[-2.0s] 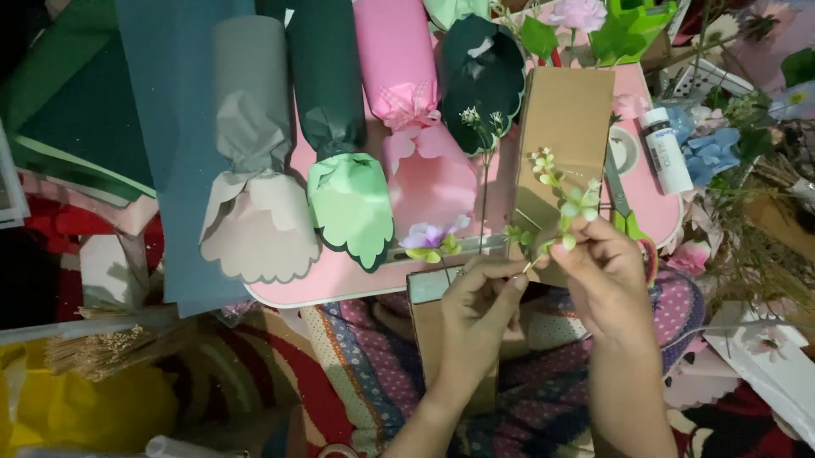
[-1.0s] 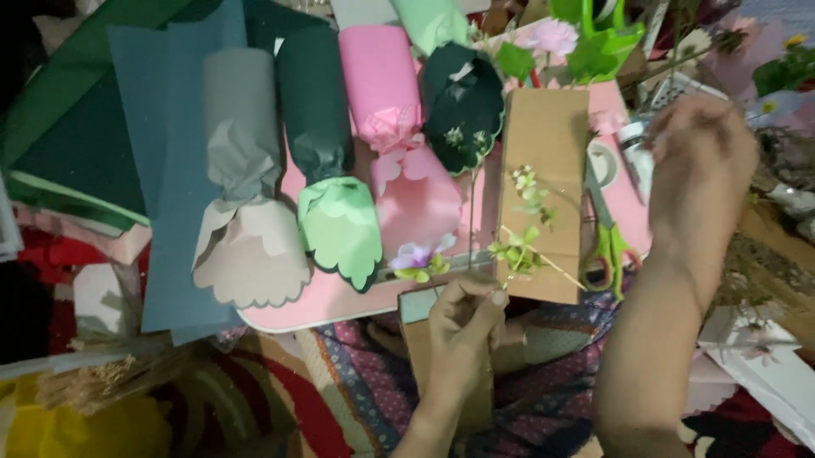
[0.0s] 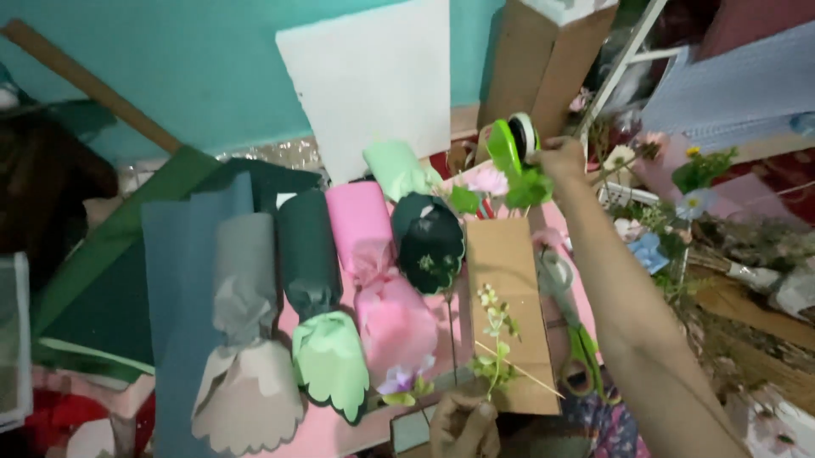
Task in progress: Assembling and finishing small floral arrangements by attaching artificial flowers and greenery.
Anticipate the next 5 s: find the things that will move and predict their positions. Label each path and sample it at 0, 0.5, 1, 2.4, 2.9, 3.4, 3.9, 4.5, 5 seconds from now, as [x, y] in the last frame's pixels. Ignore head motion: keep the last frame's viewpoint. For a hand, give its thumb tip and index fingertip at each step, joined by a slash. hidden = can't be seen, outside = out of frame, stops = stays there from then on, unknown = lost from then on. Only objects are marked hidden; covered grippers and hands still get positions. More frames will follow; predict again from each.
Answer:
white-budded leafy sprig on a stick: [498, 356] [507, 354] [489, 364] [519, 362] [516, 367] [528, 380] [519, 365] stops
left hand: [488, 405]/[482, 414] [498, 400]/[493, 408] [483, 409]/[474, 418] [485, 405]/[482, 412] [496, 409]/[494, 409] [502, 414]/[508, 423] [492, 408]/[498, 424] [498, 408]/[496, 417] [491, 404]/[504, 423]
right hand: [525, 160]/[543, 142] [548, 169]/[558, 179] [567, 197]/[575, 211] [504, 383]/[514, 392] [511, 403]/[514, 393] [517, 410]/[512, 402] [518, 398]/[515, 383] stops

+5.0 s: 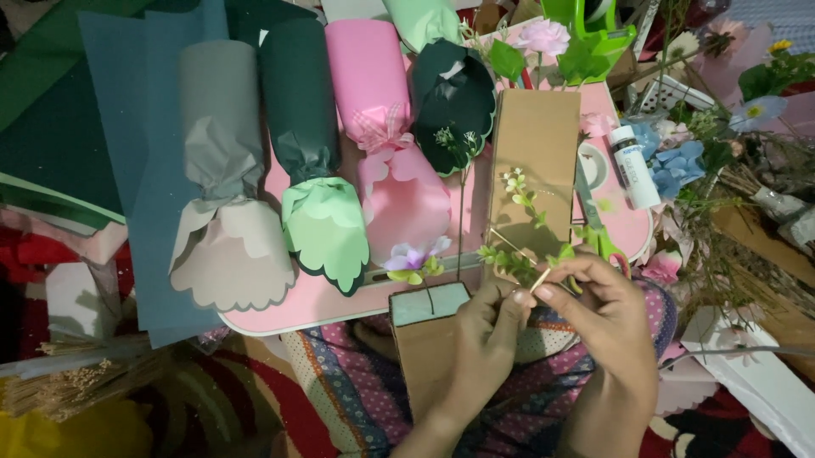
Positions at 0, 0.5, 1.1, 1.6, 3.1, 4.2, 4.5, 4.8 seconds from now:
white-budded leafy sprig on a stick: [563, 254] [559, 252] [568, 255] [573, 254] [611, 273] [541, 170] stops
cardboard box with foam and purple flower: [428, 343] [428, 343] [428, 343] [428, 343] [428, 343] [453, 356] [415, 375] [389, 342]
left hand: [523, 292]/[531, 312] [544, 304]/[529, 296] [528, 296]/[544, 314] [537, 298]/[540, 307] [539, 318]/[562, 301] [441, 377]/[414, 332] [396, 414]/[364, 332] [346, 361]/[334, 308]
right hand: [542, 294]/[546, 275] [547, 290]/[540, 273] [549, 287]/[569, 260] [550, 286]/[566, 254] [630, 267]/[628, 263] [617, 235]/[613, 219] [620, 277]/[616, 262] [564, 389]/[541, 323]

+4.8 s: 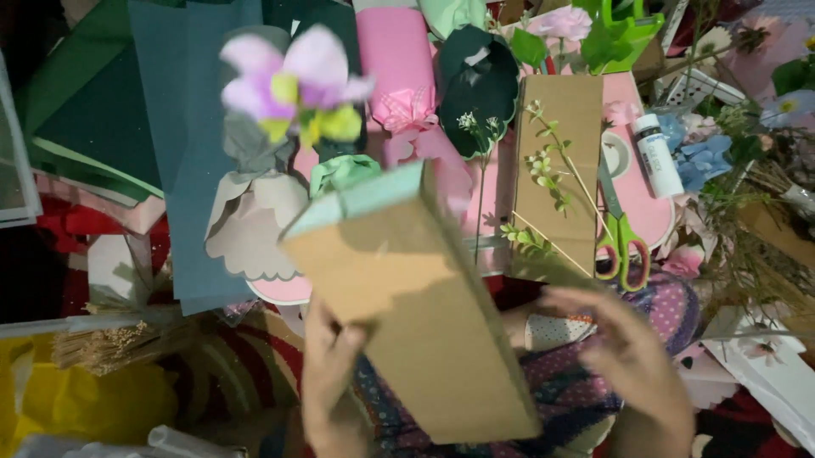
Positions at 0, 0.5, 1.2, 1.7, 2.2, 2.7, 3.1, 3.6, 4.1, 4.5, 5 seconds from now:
cardboard box with foam and purple flower: [407, 305] [493, 233] [681, 119] [569, 189] [385, 344] [452, 329] [458, 324] [448, 319] stops
green leafy sprig: [525, 238] [525, 238] [525, 238] [525, 238] [525, 238] [525, 238] [525, 238] [525, 238] [570, 264] [539, 253] [556, 239]
thin wooden stick: [551, 243] [551, 243] [551, 243] [551, 243] [551, 243] [551, 243] [551, 224] [575, 243] [628, 290] [613, 282] [574, 278]
left hand: [367, 319]/[357, 271] [409, 303]/[405, 222] [388, 304]/[392, 259] [424, 321]/[432, 250] [383, 332]/[357, 271] [434, 322]/[400, 269] [439, 318]/[411, 274] [456, 347]/[459, 334] [576, 306]/[573, 294] [561, 278]/[562, 268] [561, 272]/[559, 272]
right hand: [576, 353]/[556, 294] [555, 343]/[561, 283] [774, 156]/[772, 160] [607, 297]/[618, 225] [557, 332]/[545, 320] [570, 254]/[566, 227] [585, 258]/[580, 232] [565, 267]/[570, 254] [585, 297]/[589, 294] [594, 305]/[601, 274] [563, 309]/[566, 282]

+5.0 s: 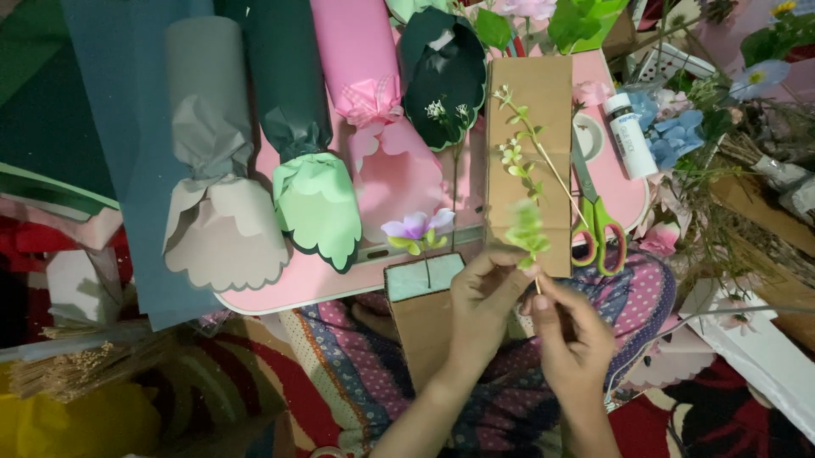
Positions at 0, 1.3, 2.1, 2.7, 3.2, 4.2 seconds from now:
green leafy sprig: [527, 233] [523, 220] [532, 214] [532, 212] [527, 213] [574, 215]
left hand: [533, 268]/[531, 267] [514, 258]/[512, 271] [522, 243]/[509, 256] [519, 241]/[505, 254] [518, 242]/[508, 261] [533, 258]/[532, 255]
right hand: [538, 304]/[540, 276] [628, 199]/[635, 179] outside outside [615, 29]/[610, 37] [545, 247]/[554, 246]

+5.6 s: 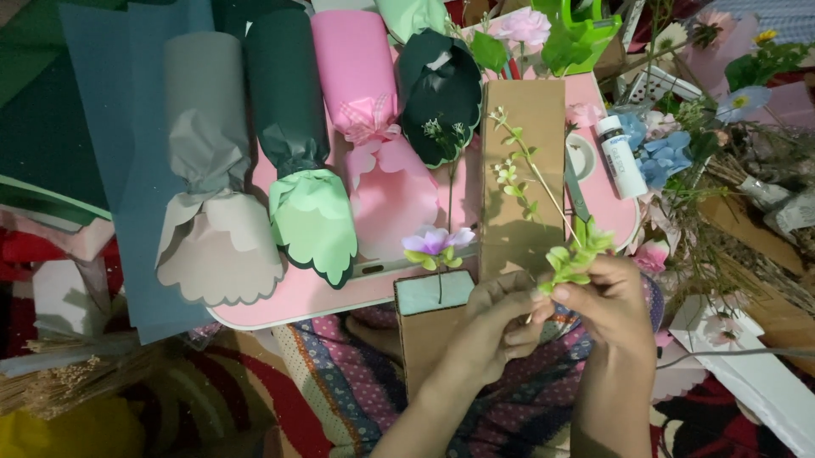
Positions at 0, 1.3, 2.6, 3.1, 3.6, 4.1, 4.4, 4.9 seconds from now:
green leafy sprig: [576, 257] [569, 228] [587, 220] [584, 215] [585, 208] [595, 222] [588, 229] [585, 216]
thin wooden stick: [532, 313] [552, 262] [557, 255] [555, 253] [558, 254] [565, 259] stops
left hand: [544, 294]/[526, 305] [543, 283]/[534, 294] [540, 272]/[542, 288] [544, 274]/[535, 282] [534, 274]/[546, 287] [540, 279]/[553, 298] [542, 279]/[546, 295] [547, 285]/[547, 297]
right hand: [550, 294]/[544, 284] [567, 266]/[568, 246] [553, 269]/[556, 253] [555, 262]/[560, 246] [550, 265]/[552, 247] [553, 272]/[561, 255] stops

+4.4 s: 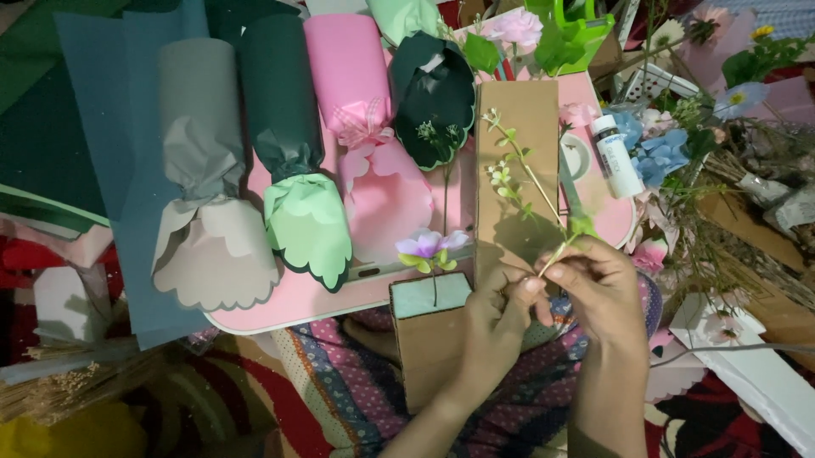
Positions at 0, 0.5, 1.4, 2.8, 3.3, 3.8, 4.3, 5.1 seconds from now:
green leafy sprig: [576, 232] [573, 218] [608, 212] [449, 243] [449, 243] [449, 243] [449, 243] hidden
thin wooden stick: [549, 263] [548, 264] [559, 286] [483, 270] stops
small sprig with white blossoms: [507, 184] [507, 184] [507, 184] [580, 180] [534, 285] [341, 323] [348, 290] [371, 326]
left hand: [536, 281]/[540, 297] [541, 287]/[541, 299] [556, 314]/[567, 358] [524, 334]/[540, 330] [501, 323]/[502, 320] [408, 313]/[419, 321] [379, 319]/[385, 326] [348, 352]/[356, 347]
right hand: [547, 272]/[551, 256] [544, 275]/[551, 259] [575, 263]/[583, 255] [580, 221]/[579, 229] [511, 318]/[506, 321] [598, 233]/[589, 219] [569, 217]/[567, 211] [392, 336]/[414, 355]

